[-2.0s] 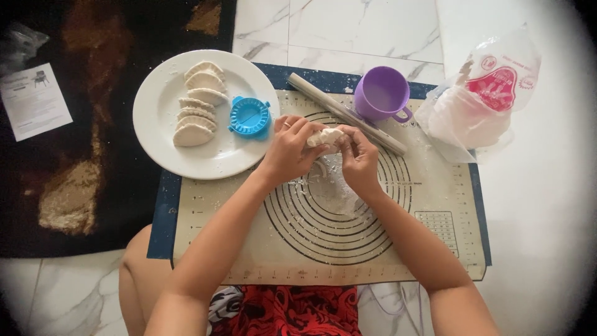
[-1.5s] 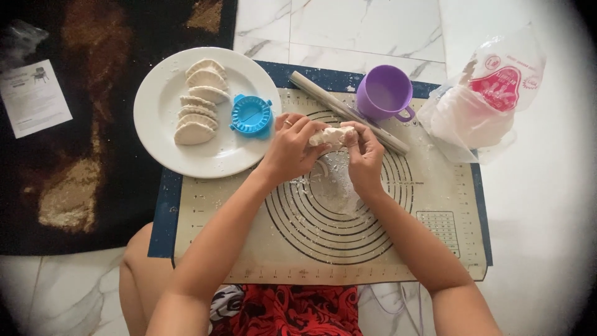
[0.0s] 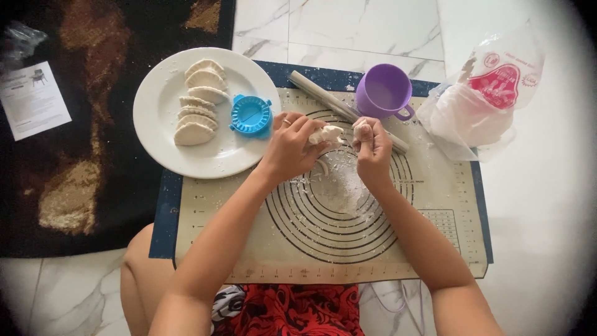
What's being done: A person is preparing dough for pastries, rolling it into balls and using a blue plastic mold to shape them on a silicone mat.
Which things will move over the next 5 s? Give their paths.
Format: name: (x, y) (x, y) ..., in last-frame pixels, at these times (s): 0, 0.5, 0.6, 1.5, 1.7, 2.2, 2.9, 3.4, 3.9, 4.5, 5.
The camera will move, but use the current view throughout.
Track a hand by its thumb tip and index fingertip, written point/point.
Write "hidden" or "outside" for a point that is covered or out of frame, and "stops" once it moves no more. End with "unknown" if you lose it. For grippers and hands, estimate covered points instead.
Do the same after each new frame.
large lump of white dough: (326, 136) (328, 135) (328, 135) (310, 117) (310, 116) (306, 109) stops
small piece of white dough: (361, 131) (358, 131) (355, 129) (350, 134) (348, 134) (350, 129) (349, 129) (350, 129) (340, 135) (317, 161) (317, 164)
left hand: (328, 144)/(328, 127) (329, 144)/(327, 127) (329, 143)/(327, 126) (317, 119)/(306, 109) (320, 120)/(314, 106) (317, 117)/(293, 89) (311, 114)/(292, 91) (309, 112)/(292, 91) (308, 115)/(298, 96) (303, 113)/(295, 99) (303, 112)/(296, 100)
right hand: (367, 124)/(352, 130) (364, 123)/(349, 126) (364, 123)/(347, 123) (352, 127)/(344, 119) (348, 130)/(342, 122) (347, 139)/(349, 117) (341, 137)/(353, 118) (341, 137)/(353, 118) (333, 142)/(341, 126) (320, 170)/(316, 162) (318, 171)/(315, 167)

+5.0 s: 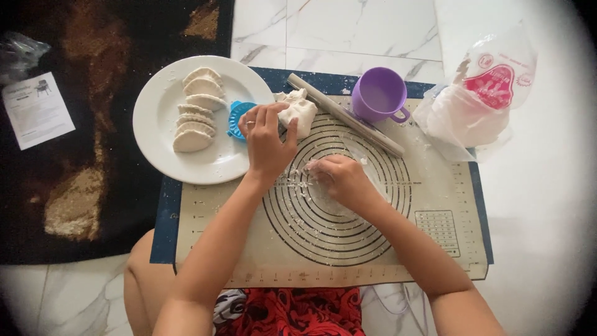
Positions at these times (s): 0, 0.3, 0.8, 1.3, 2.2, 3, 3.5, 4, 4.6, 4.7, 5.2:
small piece of white dough: (312, 168) (314, 169) (300, 173) (298, 170) (299, 170) (299, 170) (295, 170) (289, 179) (290, 184) stops
left hand: (297, 117)/(289, 106) (293, 119)/(287, 109) (291, 114)/(281, 104) (291, 114)/(283, 104) (291, 114)/(283, 103) (293, 115)/(283, 103) (289, 114)/(280, 104) stops
right hand: (314, 175)/(310, 171) (313, 176)/(310, 172) (301, 178)/(297, 174) (300, 172)/(297, 173) (301, 173)/(297, 172) (302, 174)/(297, 173) (301, 171)/(294, 169) (294, 182)/(289, 182) (296, 189)/(290, 191) (294, 192)/(291, 196) (298, 189)/(294, 190)

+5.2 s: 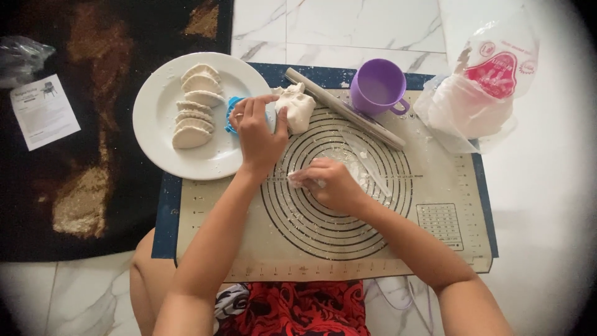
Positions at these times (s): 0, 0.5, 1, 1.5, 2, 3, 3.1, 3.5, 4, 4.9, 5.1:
small piece of white dough: (294, 179) (311, 178) (312, 151) (312, 149) (312, 148) (316, 144) (317, 142) (302, 159) (332, 165) (325, 144) (308, 196)
right hand: (299, 181)/(295, 182) (313, 182)/(310, 181) (319, 155)/(313, 154) (318, 154)/(312, 153) (318, 155)/(313, 154) (322, 146)/(317, 143) (324, 146)/(319, 141) (309, 161)/(298, 158) (338, 169)/(334, 169) (326, 148)/(326, 147) (314, 197)/(313, 199)

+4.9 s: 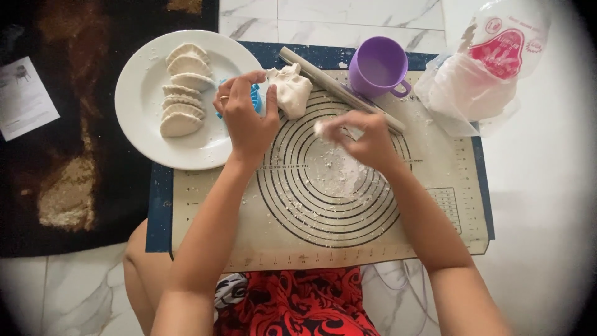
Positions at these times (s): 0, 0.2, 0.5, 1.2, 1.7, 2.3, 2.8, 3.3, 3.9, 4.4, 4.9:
small piece of white dough: (323, 129) (306, 183) (324, 152) (292, 186) (293, 180) (292, 180) (292, 181) (291, 169) (299, 157) (300, 159) (294, 157)
right hand: (324, 132)/(324, 132) (312, 184)/(311, 187) (328, 156)/(330, 159) (297, 189)/(296, 189) (296, 184)/(296, 184) (294, 185)/(295, 185) (293, 184)/(295, 184) (295, 171)/(293, 173) (312, 174)/(298, 149) (302, 175)/(293, 152) (299, 166)/(291, 153)

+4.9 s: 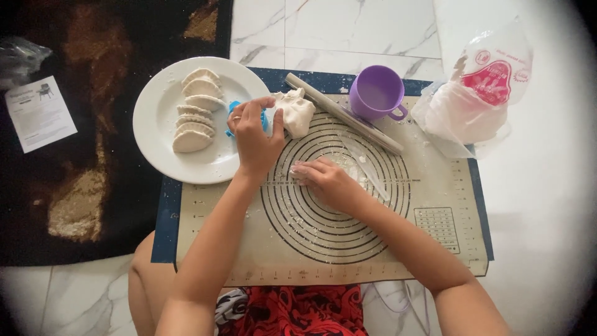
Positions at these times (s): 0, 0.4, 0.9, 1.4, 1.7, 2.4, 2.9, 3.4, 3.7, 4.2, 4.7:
small piece of white dough: (297, 173) (296, 172) (304, 160) (310, 150) (310, 156) (311, 156) (312, 157) (312, 160) (310, 157) (313, 146) (313, 156)
left hand: (282, 108)/(275, 100) (282, 109)/(275, 101) (284, 108)/(279, 100) (309, 145)/(307, 138) (309, 166)/(306, 148) (310, 169)/(306, 146) (311, 170)/(306, 149) (313, 165)/(307, 154) (308, 160)/(304, 156) (308, 151)/(305, 146) (306, 162)/(305, 155)
right hand: (301, 181)/(293, 169) (300, 173)/(291, 168) (310, 162)/(302, 154) (318, 161)/(314, 147) (317, 168)/(315, 153) (316, 172)/(315, 162) (318, 170)/(316, 162) (318, 166)/(315, 156) (315, 160)/(312, 156) (315, 150)/(317, 148) (319, 162)/(315, 149)

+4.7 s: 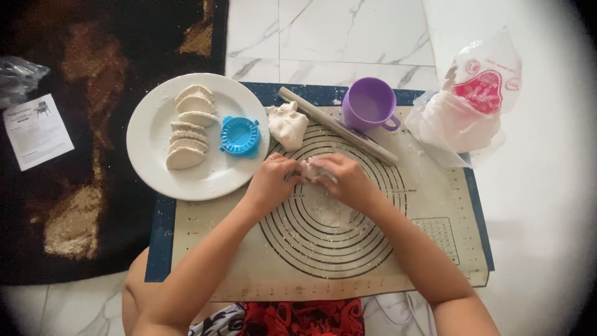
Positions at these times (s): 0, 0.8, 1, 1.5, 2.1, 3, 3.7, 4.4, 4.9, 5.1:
left hand: (302, 177)/(301, 170) (304, 164)/(300, 171) (304, 168)/(300, 170) (299, 169)/(298, 162) (305, 182)/(298, 170) stops
right hand: (315, 177)/(311, 164) (314, 166)/(308, 161) (313, 165)/(308, 160) (316, 169)/(308, 163) (315, 187)/(309, 171) (313, 183)/(312, 177) (315, 182)/(312, 178) stops

